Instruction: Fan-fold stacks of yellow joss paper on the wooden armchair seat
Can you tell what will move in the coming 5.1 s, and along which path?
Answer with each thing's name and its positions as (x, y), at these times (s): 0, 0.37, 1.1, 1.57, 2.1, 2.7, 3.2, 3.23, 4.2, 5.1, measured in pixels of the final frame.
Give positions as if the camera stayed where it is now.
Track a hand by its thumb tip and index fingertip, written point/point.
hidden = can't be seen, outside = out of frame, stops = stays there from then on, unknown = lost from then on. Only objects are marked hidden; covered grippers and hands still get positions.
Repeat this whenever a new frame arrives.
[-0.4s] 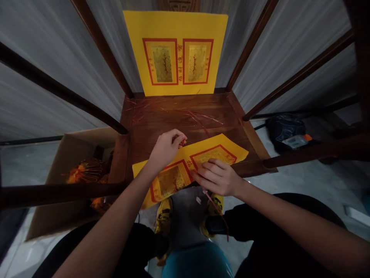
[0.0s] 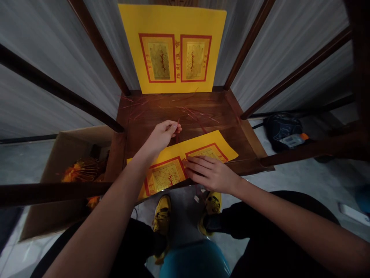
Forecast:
thin red tie string: (193, 184) (196, 186) (184, 157) (183, 156) (172, 135) (181, 152) (181, 126) (181, 126) (195, 146) (192, 164)
left hand: (178, 123)/(181, 127) (179, 119)/(183, 124) (180, 112)/(183, 118) (171, 107)/(173, 113) (159, 108)/(161, 113) (179, 137)/(175, 141) (173, 137)/(173, 137) (174, 137)/(173, 137) (191, 144)/(193, 147) (189, 160)/(193, 168)
right hand: (194, 177)/(189, 175) (196, 176)/(188, 174) (190, 188)/(184, 172) (191, 187)/(184, 173) (192, 187)/(185, 174) (191, 186)/(186, 175) (191, 186)/(186, 175) (191, 186)/(186, 175) (196, 179)/(187, 174) (192, 173)/(192, 175)

